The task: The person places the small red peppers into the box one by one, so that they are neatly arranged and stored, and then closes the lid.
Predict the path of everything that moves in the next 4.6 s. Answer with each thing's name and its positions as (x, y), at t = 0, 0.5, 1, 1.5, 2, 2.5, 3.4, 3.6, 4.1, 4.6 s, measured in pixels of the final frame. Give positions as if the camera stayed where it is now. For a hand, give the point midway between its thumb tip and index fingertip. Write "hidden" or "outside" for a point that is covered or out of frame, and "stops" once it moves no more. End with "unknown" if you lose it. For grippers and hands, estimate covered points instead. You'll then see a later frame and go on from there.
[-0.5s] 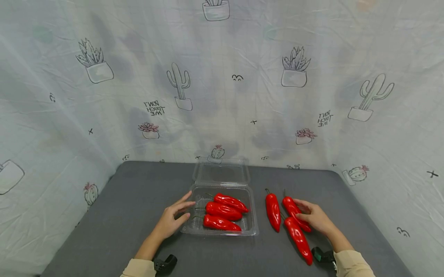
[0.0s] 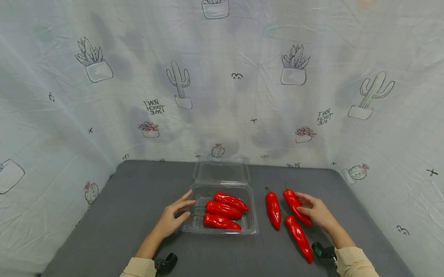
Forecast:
small red pepper: (296, 206) (291, 203) (276, 203) (256, 209) (232, 209) (222, 214) (219, 221) (219, 222) (222, 220) (222, 220)
right hand: (294, 202) (288, 199) (274, 200) (252, 203) (229, 205) (218, 209) (214, 220) (214, 219) (217, 214) (229, 210)

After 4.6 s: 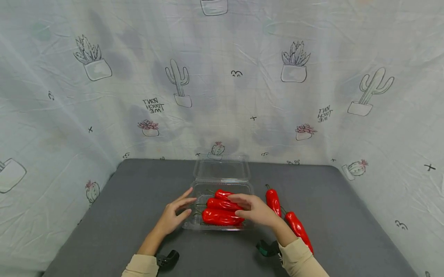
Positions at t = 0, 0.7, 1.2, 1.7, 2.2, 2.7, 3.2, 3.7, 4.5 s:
small red pepper: (299, 231) (299, 231) (299, 231) (299, 231) (296, 232) (296, 233) (301, 229) (302, 225) (280, 215)
right hand: (230, 207) (267, 206) (287, 217) (296, 221) (295, 228) (294, 229) (300, 224) (300, 218) (278, 209)

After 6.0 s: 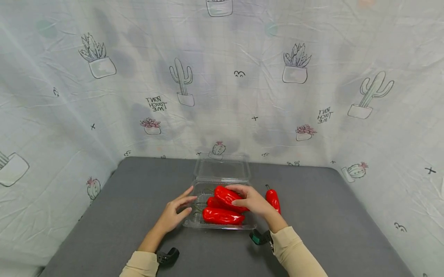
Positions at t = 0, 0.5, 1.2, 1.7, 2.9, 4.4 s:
small red pepper: (231, 199) (225, 201) (222, 204) stops
right hand: (226, 196) (221, 200) (217, 203) (219, 200) (264, 192) (274, 204)

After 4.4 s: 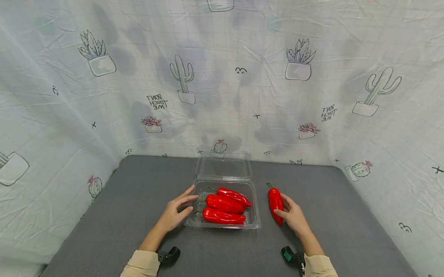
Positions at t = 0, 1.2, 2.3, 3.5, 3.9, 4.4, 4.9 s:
small red pepper: (276, 205) (273, 199) (251, 190) (233, 193) stops
right hand: (276, 204) (273, 197) (251, 189) (231, 190) stops

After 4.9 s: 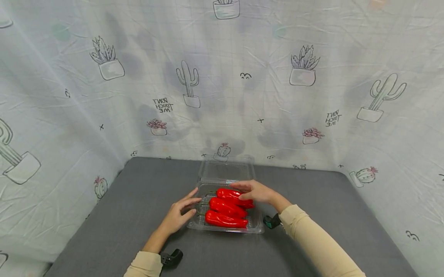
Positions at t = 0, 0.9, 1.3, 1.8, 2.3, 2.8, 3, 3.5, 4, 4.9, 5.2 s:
right hand: (232, 193) (251, 180) (254, 176) (253, 175) (251, 175) (252, 173) (253, 172) (255, 168) (256, 168) (259, 180) (261, 186)

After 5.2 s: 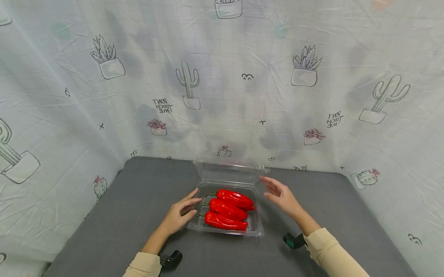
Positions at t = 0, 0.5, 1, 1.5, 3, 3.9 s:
left hand: (196, 207) (195, 208) (193, 206) (188, 199) (194, 206) (188, 226)
right hand: (261, 186) (263, 197) (262, 203) (260, 207) (256, 214) (257, 231)

